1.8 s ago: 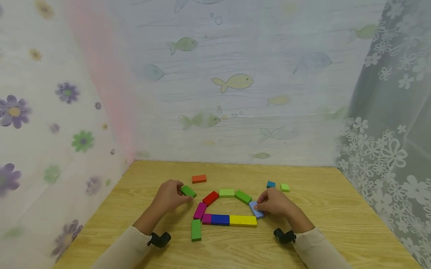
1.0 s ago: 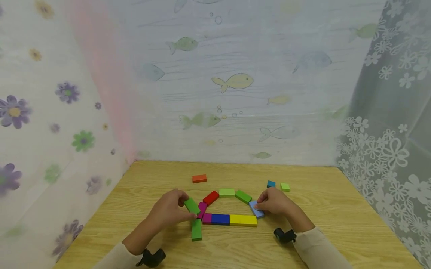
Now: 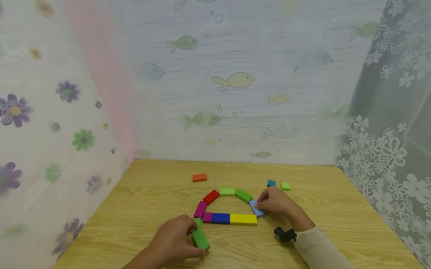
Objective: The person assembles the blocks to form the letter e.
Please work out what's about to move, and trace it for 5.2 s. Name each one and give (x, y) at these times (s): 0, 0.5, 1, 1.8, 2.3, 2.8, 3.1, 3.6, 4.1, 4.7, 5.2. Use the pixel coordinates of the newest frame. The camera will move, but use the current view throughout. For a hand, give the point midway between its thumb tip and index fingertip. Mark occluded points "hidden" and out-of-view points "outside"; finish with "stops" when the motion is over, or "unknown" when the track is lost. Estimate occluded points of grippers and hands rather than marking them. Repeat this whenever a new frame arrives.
green rectangular block: (201, 240) (203, 249) stops
left hand: (200, 244) (203, 253) (204, 255) (205, 254) (205, 254) (205, 254) (204, 254) (202, 221) (201, 191) (199, 179) (197, 178)

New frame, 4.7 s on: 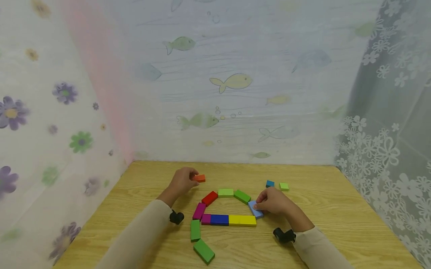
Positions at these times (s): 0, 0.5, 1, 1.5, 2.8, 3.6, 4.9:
orange rectangular block: (199, 178) (199, 179) (199, 179) (203, 178) (216, 199) (228, 230) (227, 263)
left hand: (197, 179) (196, 179) (195, 179) (200, 178) (213, 201) (223, 231) (222, 261)

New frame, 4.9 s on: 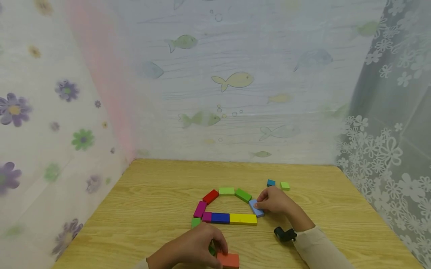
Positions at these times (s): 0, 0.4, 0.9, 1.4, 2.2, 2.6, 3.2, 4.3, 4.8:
right hand: (255, 205) (254, 205) (255, 206) (255, 205) (254, 206) (254, 205) (265, 191) (270, 184) (271, 184)

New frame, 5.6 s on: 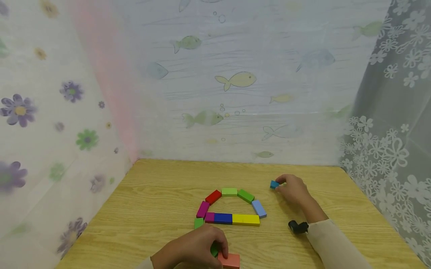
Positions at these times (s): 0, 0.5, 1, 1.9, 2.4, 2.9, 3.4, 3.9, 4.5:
small teal square block: (275, 185) (268, 190) (260, 195) (241, 206) (231, 222) (226, 227) (228, 230) stops
left hand: (222, 261) (219, 255) (214, 245) (207, 227) (207, 226) (207, 227) stops
right hand: (274, 185) (267, 190) (260, 195) (241, 208) (231, 222) (227, 227) (229, 231) stops

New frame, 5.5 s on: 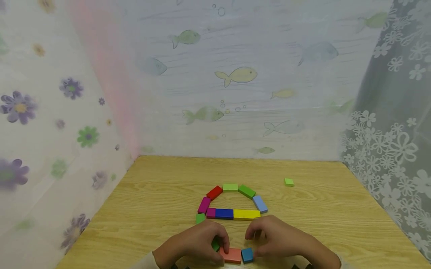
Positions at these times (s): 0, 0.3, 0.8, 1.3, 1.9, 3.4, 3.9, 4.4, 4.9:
small lime green square block: (289, 182) (289, 182) (289, 182) (289, 182) (289, 182) (288, 181) (287, 183) (283, 194) (276, 214)
right hand: (248, 246) (252, 228) (261, 202) (269, 185) (281, 179) (288, 182) (285, 185) (280, 195) (273, 214)

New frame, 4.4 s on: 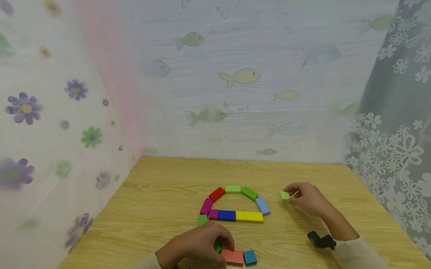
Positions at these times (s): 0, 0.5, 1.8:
small lime green square block: (285, 196) (278, 215) hidden
right hand: (282, 197) (276, 216) unknown

